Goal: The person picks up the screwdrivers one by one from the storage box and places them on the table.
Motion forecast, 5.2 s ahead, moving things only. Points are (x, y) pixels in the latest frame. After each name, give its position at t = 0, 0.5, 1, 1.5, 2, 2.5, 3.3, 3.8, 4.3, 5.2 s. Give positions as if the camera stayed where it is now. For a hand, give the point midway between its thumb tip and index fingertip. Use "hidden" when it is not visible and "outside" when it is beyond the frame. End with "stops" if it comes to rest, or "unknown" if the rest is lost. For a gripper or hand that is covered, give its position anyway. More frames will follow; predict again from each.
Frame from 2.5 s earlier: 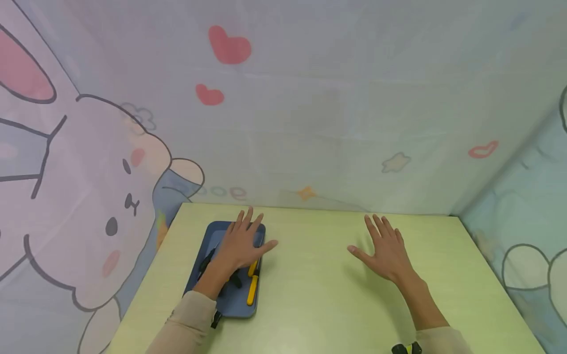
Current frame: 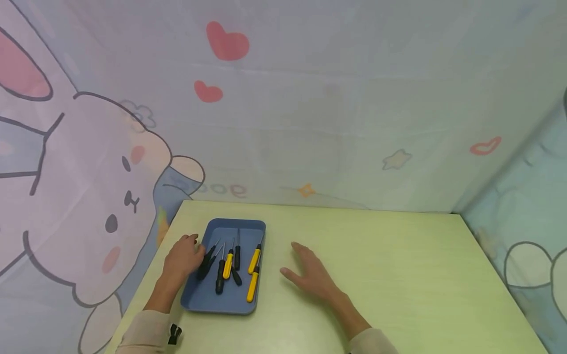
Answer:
blue plastic tray: (227, 265) (227, 265) (227, 265) (227, 265) (230, 264) (245, 260) (270, 257) (285, 256) (299, 257) (315, 257)
left hand: (203, 237) (204, 241) (203, 247) (202, 249) (204, 248) (217, 245) (240, 243) (253, 241) (267, 242) (281, 242)
right hand: (286, 251) (272, 256) (261, 259) (258, 263) (261, 260) (276, 254) (299, 252) (312, 252) (325, 252) (339, 252)

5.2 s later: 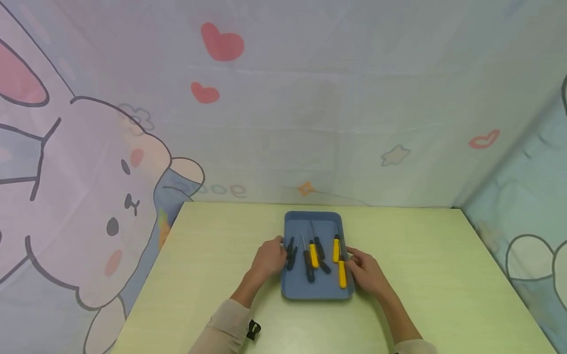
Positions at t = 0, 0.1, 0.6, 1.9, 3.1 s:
left hand: (281, 241) (282, 240) (281, 240) (284, 240) (283, 229)
right hand: (340, 250) (341, 250) (341, 249) (344, 249) (342, 237)

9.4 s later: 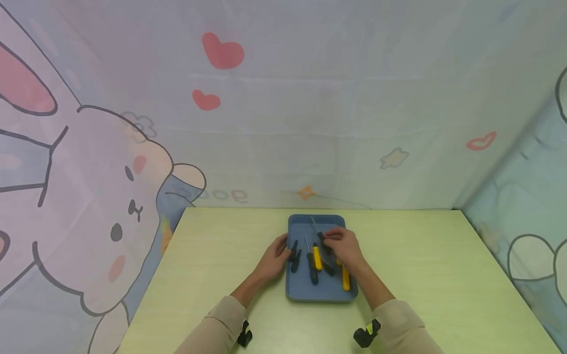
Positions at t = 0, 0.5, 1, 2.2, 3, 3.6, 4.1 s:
black-handled screwdriver: (322, 239) (322, 238) (325, 239) (333, 241) (338, 242) (342, 241) (349, 242)
right hand: (321, 234) (321, 232) (323, 234) (330, 235) (335, 236) (338, 235) (346, 236)

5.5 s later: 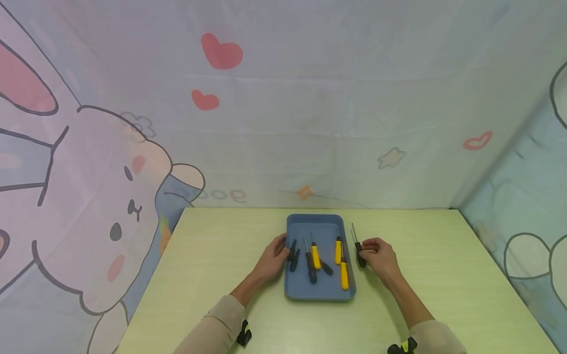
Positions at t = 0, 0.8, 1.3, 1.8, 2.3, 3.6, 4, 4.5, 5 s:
right hand: (355, 244) (357, 249) (357, 250) (357, 250) (357, 251) (357, 247) (352, 242) (345, 239) (339, 238)

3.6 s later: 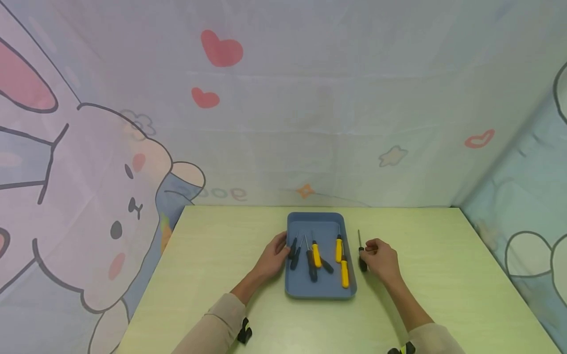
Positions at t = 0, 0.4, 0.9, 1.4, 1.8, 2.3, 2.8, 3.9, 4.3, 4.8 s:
right hand: (357, 245) (353, 240) (346, 237) (340, 236) (335, 238) (328, 239) (322, 239) (315, 244) stops

